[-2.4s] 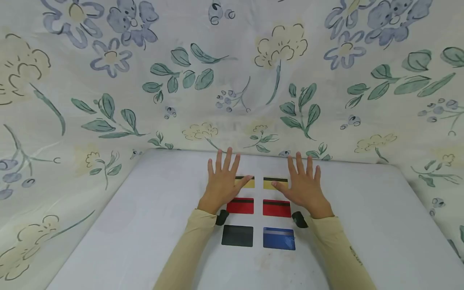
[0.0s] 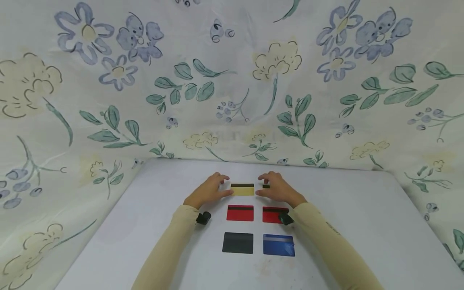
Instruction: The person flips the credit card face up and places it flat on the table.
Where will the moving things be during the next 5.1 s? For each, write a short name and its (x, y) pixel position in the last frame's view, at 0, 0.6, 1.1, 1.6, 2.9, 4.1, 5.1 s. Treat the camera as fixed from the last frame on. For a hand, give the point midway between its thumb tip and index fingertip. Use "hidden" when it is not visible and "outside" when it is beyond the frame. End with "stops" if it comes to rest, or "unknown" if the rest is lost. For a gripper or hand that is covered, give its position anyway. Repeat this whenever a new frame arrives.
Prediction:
left hand: (219, 186) (220, 188) (222, 189) (222, 189) (222, 188) (228, 187) (236, 187)

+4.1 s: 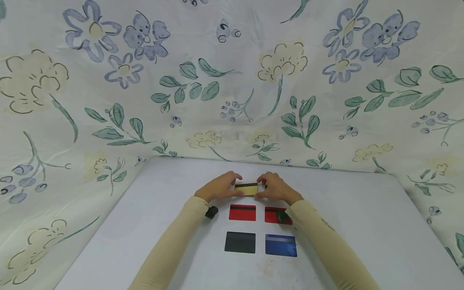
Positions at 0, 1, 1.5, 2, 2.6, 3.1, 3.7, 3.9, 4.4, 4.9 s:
left hand: (231, 186) (239, 187) (241, 187) (242, 187) (241, 186) (240, 184) stops

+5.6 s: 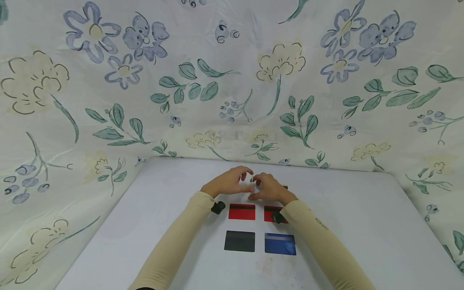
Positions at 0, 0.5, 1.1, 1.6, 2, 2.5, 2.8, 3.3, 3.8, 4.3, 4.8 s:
left hand: (242, 181) (240, 181) (238, 178) (236, 178) (234, 179) (231, 181) (230, 182) (229, 184) (228, 185) stops

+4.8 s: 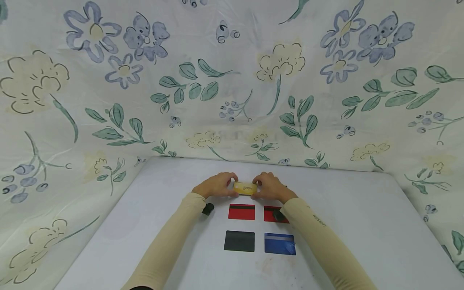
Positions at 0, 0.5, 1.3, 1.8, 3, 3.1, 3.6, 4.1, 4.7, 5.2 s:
left hand: (227, 188) (227, 189) (226, 189) (226, 187) (245, 185) (247, 185) (251, 187) stops
right hand: (240, 189) (240, 190) (240, 190) (241, 188) (262, 183) (263, 184) (269, 185) (271, 189) stops

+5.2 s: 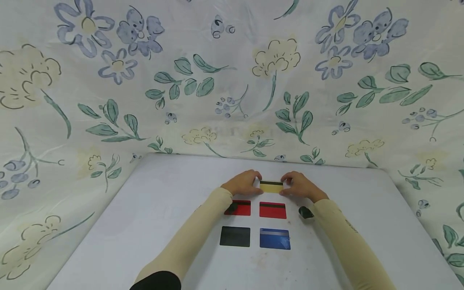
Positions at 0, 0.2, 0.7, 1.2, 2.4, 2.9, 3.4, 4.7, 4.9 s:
left hand: (250, 185) (250, 185) (250, 184) (251, 184) (250, 186) (255, 184) (258, 183) (266, 182) (266, 182)

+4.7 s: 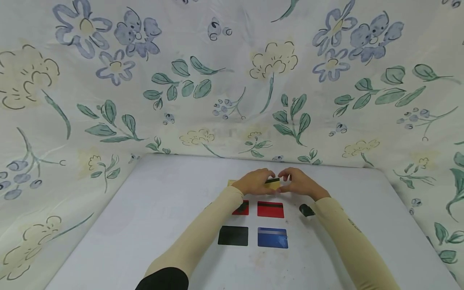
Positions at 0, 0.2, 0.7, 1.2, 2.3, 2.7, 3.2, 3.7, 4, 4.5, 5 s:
left hand: (263, 184) (263, 184) (261, 181) (262, 181) (264, 179) (264, 180) (262, 179) (259, 177) (257, 177) (255, 178) (251, 181)

